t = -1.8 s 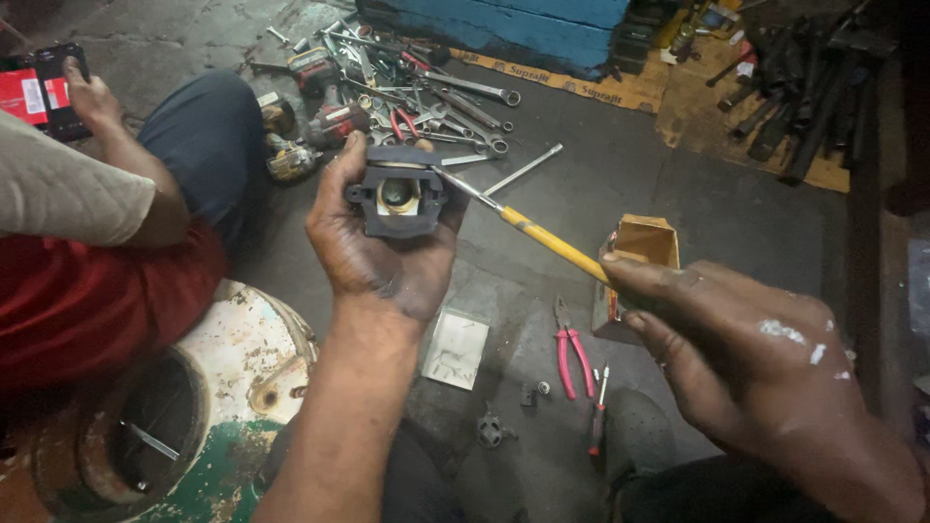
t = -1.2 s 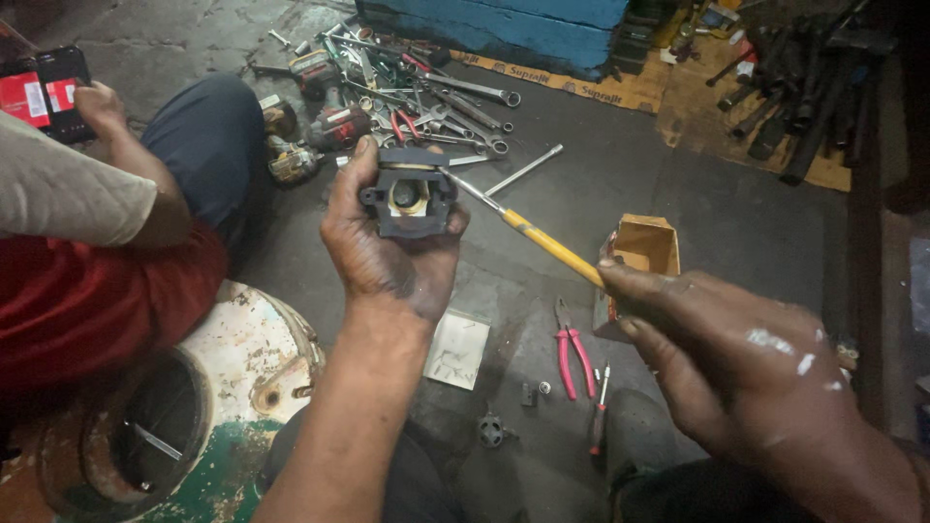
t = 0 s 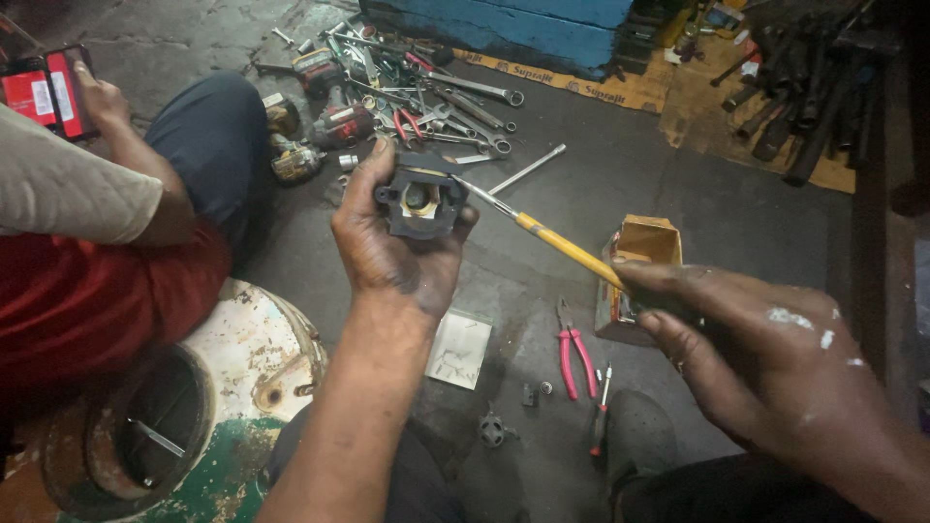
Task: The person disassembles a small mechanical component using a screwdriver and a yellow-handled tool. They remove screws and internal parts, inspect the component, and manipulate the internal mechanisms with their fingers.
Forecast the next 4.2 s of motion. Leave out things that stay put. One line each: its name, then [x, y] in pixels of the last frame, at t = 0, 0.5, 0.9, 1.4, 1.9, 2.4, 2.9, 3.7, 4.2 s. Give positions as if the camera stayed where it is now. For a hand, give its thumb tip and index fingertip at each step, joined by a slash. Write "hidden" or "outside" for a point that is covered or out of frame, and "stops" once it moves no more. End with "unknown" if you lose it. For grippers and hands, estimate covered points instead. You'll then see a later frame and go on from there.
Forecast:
black pump housing with tan rubber diaphragm: [421, 202] [430, 210] [427, 211] [440, 210] [490, 237] [196, 264] [147, 293] [261, 287] [132, 309]
yellow screwdriver with green handle: [574, 251] [571, 260] [570, 272] [578, 259] [617, 194] [692, 162] [606, 201] [537, 390] [554, 300]
black plastic pump cover: [429, 163] [434, 160] [436, 154] [444, 155] [413, 167] [382, 179] stops
left hand: [377, 146]/[403, 154] [385, 152]/[406, 159] [381, 155]/[402, 161] [398, 152]/[425, 161] [456, 191]/[477, 160] [113, 230]/[196, 212] [60, 276]/[153, 245] [245, 273]/[267, 254] [30, 293]/[143, 250]
right hand: [657, 333]/[631, 273] [643, 348]/[616, 276] [642, 347]/[612, 288] [657, 343]/[625, 269] [686, 307]/[675, 221] [746, 224]/[736, 198] [663, 262]/[658, 232] [582, 435]/[565, 396] [579, 323]/[562, 306]

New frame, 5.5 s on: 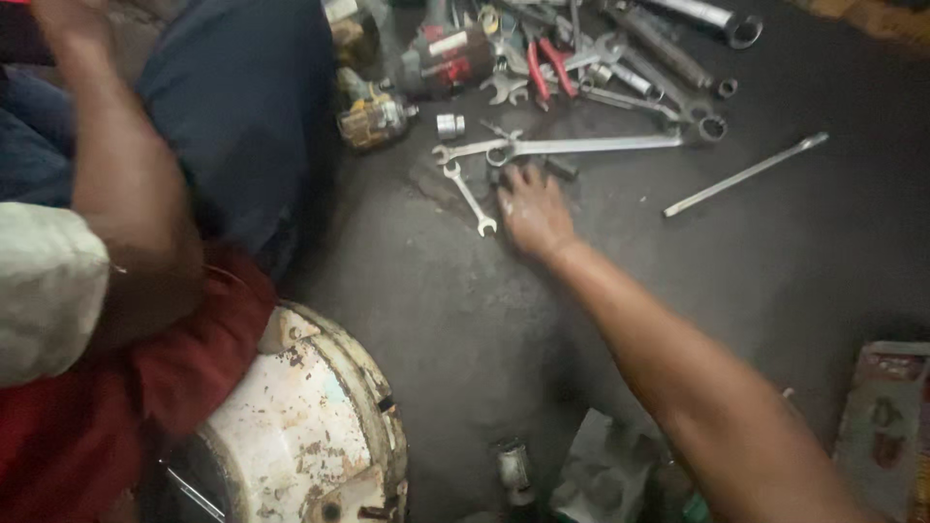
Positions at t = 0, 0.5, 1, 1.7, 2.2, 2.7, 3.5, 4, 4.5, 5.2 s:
black plastic pump cover: [501, 177] [708, 519] hidden hidden hidden hidden hidden hidden hidden hidden
right hand: [501, 202]/[500, 193] outside unknown

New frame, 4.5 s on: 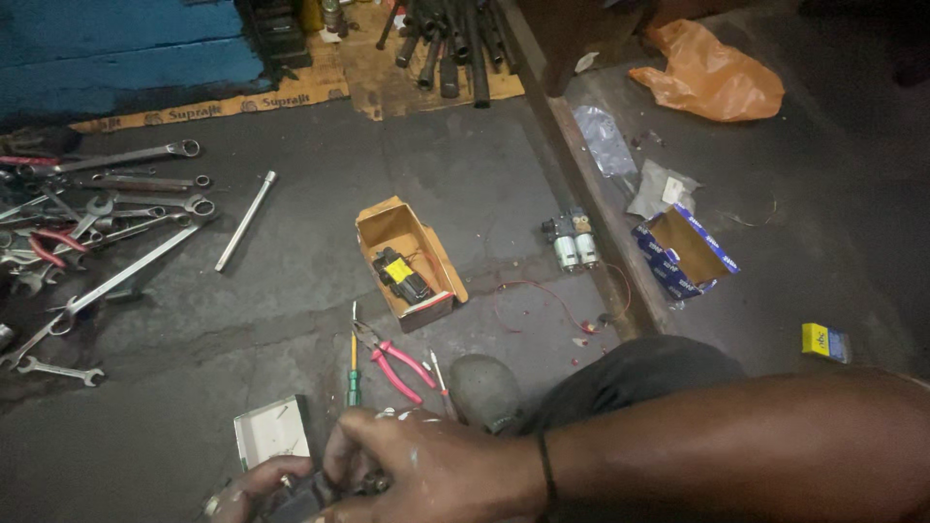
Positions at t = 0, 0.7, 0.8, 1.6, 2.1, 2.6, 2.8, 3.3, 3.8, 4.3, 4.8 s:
black pump housing with tan rubber diaphragm: [302, 500] [333, 486] [338, 483] [361, 483] [352, 481] [360, 480] [356, 475] [355, 484] [382, 486] [477, 464] [518, 517]
black plastic pump cover: hidden hidden hidden hidden [414, 431] [433, 439] [430, 440] [480, 448] hidden hidden hidden
left hand: [247, 468]/[313, 461] outside/[298, 413] outside/[300, 413] outside/[305, 419] outside/[298, 409] outside/[299, 418] outside/[303, 419] outside/[284, 421] outside/[308, 426] outside/[416, 461] outside/[479, 497]
right hand: outside/[346, 480] [335, 469]/[337, 435] [348, 459]/[340, 433] [381, 444]/[360, 418] [403, 476]/[351, 419] [421, 499]/[360, 416] [418, 493]/[358, 420] [410, 441]/[373, 394] [438, 454]/[390, 412] [529, 445]/[473, 386] outside/[518, 444]

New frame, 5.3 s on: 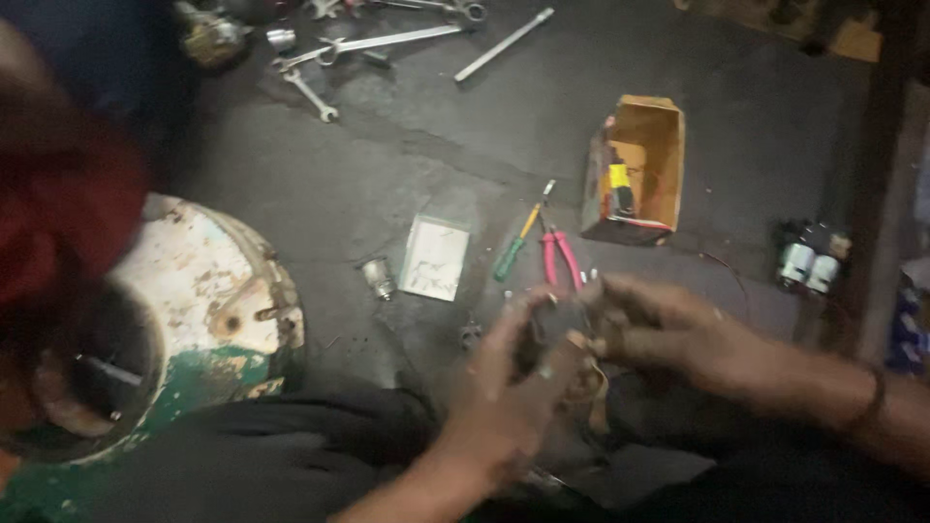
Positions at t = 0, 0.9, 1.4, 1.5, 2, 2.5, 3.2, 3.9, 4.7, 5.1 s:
black pump housing with tan rubber diaphragm: [567, 356] [542, 326] [537, 337] [536, 338] [554, 300] [563, 300] [578, 285] [599, 297] [589, 290] [581, 284]
black plastic pump cover: hidden hidden hidden hidden hidden hidden hidden hidden [705, 310] [691, 328]
left hand: [575, 347]/[568, 303] [538, 373]/[539, 263] [525, 374]/[527, 279] [518, 371]/[519, 282] [542, 361]/[538, 239] [568, 352]/[552, 246] [586, 338]/[569, 227] [593, 346]/[581, 242] [587, 346]/[562, 216] [596, 335]/[550, 218]
right hand: [609, 346]/[582, 308] [589, 366]/[556, 314] [577, 385]/[554, 300] [582, 381]/[553, 305] [594, 356]/[567, 278] [605, 354]/[574, 276] [623, 326]/[586, 256] [636, 339]/[599, 276] [640, 324]/[633, 232] [625, 339]/[613, 257]

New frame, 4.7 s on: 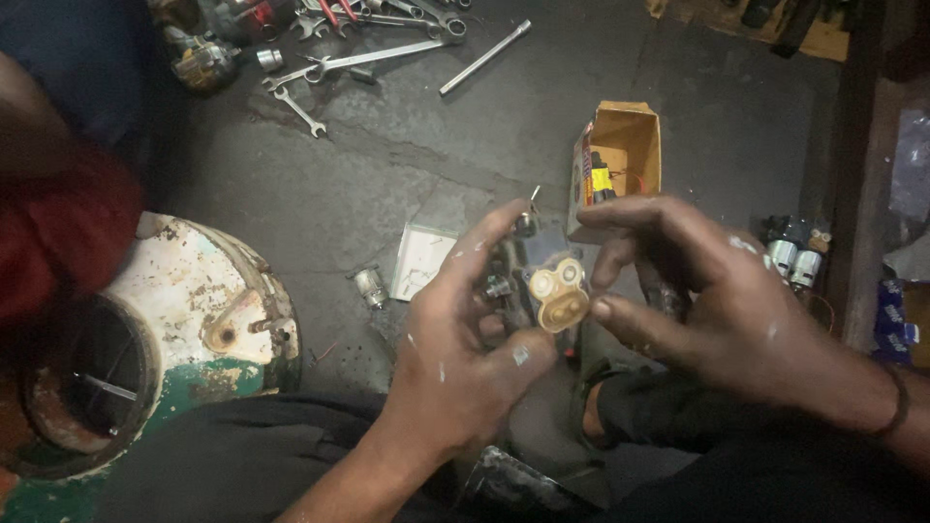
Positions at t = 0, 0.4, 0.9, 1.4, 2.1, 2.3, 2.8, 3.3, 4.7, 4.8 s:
black pump housing with tan rubber diaphragm: [543, 279] [538, 274] [544, 291] [560, 297] [571, 253] [576, 257] [553, 239] [542, 241] [540, 251] [541, 251]
black plastic pump cover: [661, 295] [649, 314] [644, 320] [644, 319] [688, 290] [701, 298] [695, 266] [671, 275] [668, 286] [668, 286]
left hand: [541, 334]/[517, 208] [551, 323]/[506, 211] [557, 343]/[518, 219] [569, 352]/[550, 222] [586, 309]/[532, 193] [592, 312]/[537, 187] [598, 283]/[559, 180] [576, 283]/[542, 181] [558, 291]/[531, 198] [557, 289]/[534, 198]
right hand: [601, 313]/[588, 221] [587, 329]/[569, 246] [581, 339]/[581, 266] [591, 345]/[606, 291] [623, 319]/[611, 230] [627, 323]/[614, 226] [625, 313]/[619, 225] [609, 312]/[601, 237] [598, 300]/[601, 273] [597, 297]/[599, 268]

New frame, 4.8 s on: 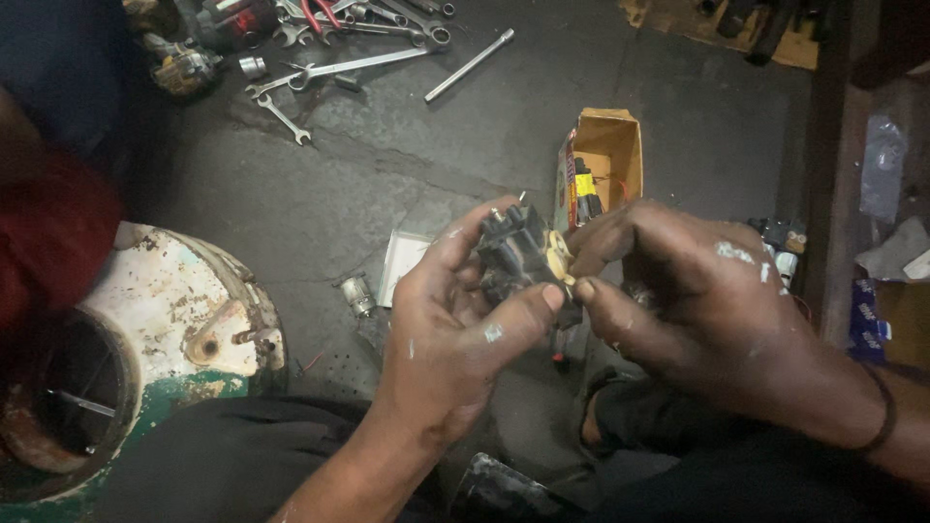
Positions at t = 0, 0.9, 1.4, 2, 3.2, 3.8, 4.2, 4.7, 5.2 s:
black pump housing with tan rubber diaphragm: [526, 259] [524, 264] [523, 263] [529, 276] [524, 273] [510, 264] [506, 256] [513, 218] [499, 215]
left hand: [542, 295]/[518, 208] [536, 286]/[535, 226] [533, 274]/[541, 241] [522, 275]/[543, 273] [527, 275]/[548, 278] [501, 254]/[529, 266] [513, 216]/[529, 238] [547, 186]/[531, 216] [532, 177]/[527, 208]
right hand: [580, 302]/[581, 274] [589, 315]/[578, 275] [583, 291]/[582, 265] [589, 333]/[569, 290] [578, 285]/[582, 279] [554, 286]/[562, 230] [543, 306]/[542, 265] [555, 250]/[566, 225] [561, 242]/[561, 207]

